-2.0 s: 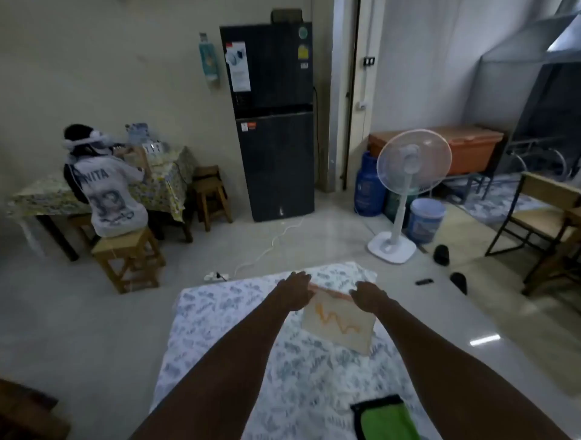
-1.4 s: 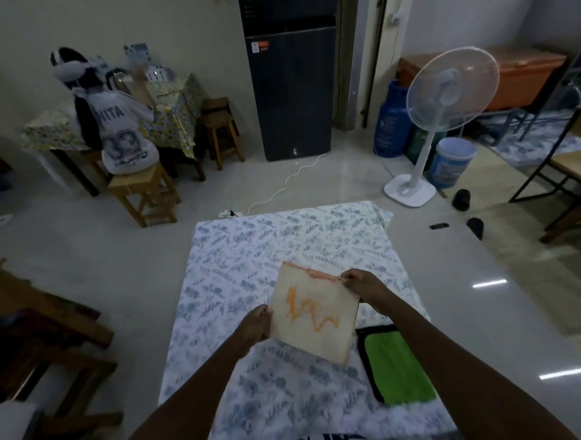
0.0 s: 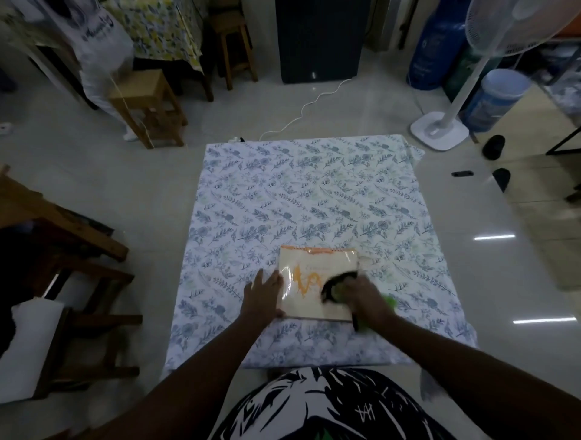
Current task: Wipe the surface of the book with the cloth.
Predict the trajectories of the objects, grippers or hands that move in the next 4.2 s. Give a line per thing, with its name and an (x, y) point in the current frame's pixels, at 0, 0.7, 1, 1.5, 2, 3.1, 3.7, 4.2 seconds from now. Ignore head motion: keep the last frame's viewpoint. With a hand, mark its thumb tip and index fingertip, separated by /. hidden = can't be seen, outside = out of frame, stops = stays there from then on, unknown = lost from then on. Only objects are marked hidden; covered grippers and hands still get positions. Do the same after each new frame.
green cloth with black trim: (358, 298) (322, 311) (313, 277) (289, 284) (287, 298) (280, 314) (299, 318) (287, 308)
left hand: (285, 317)/(279, 274) (280, 315)/(278, 274) (280, 314)/(276, 274) (281, 313)/(256, 269) (281, 313)/(255, 271) (280, 313)/(255, 275) (280, 313)/(255, 276) (273, 313)/(256, 276)
right hand: (344, 301)/(337, 295) (311, 313)/(305, 305) (307, 269)/(300, 259) (292, 286)/(285, 274) (292, 299)/(281, 289) (295, 319)/(284, 306) (301, 318)/(287, 310) (289, 306)/(276, 299)

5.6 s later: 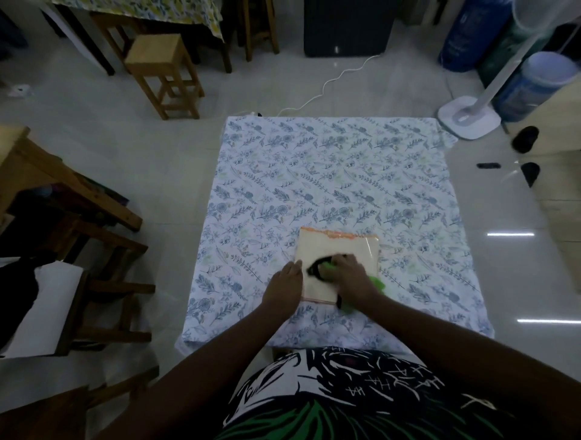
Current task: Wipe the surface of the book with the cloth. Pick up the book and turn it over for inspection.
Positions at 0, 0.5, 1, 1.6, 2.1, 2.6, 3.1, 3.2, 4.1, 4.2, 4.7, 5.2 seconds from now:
cream book with orange edge: (337, 268) (337, 268) (337, 267) (337, 266) (335, 265) (336, 264) (339, 266) (339, 266) (340, 246) (343, 231) (339, 220) (322, 191)
green cloth with black trim: (344, 279) (392, 258) (396, 257) (363, 267) (330, 284) (317, 282) (400, 284) (424, 274) (447, 292) stops
left hand: (294, 287)/(298, 264) (318, 294)/(322, 271) (309, 293)/(328, 271) (296, 292)/(313, 267) (302, 296)/(287, 274) (302, 294)/(280, 270) (314, 275)/(295, 250) (315, 273)/(295, 249) (295, 224)/(297, 231) (295, 209)/(299, 220) (298, 187)/(293, 213) (273, 151)/(277, 178)
right hand: (331, 281)/(319, 266) (373, 262)/(366, 241) (371, 253)/(362, 241) (346, 261)/(335, 249) (321, 280)/(309, 272) (313, 280)/(300, 272) (388, 280)/(384, 263) (403, 275)/(405, 257) (394, 210)/(377, 227) (401, 195)/(377, 211) (389, 190)/(380, 219) (373, 152)/(368, 177)

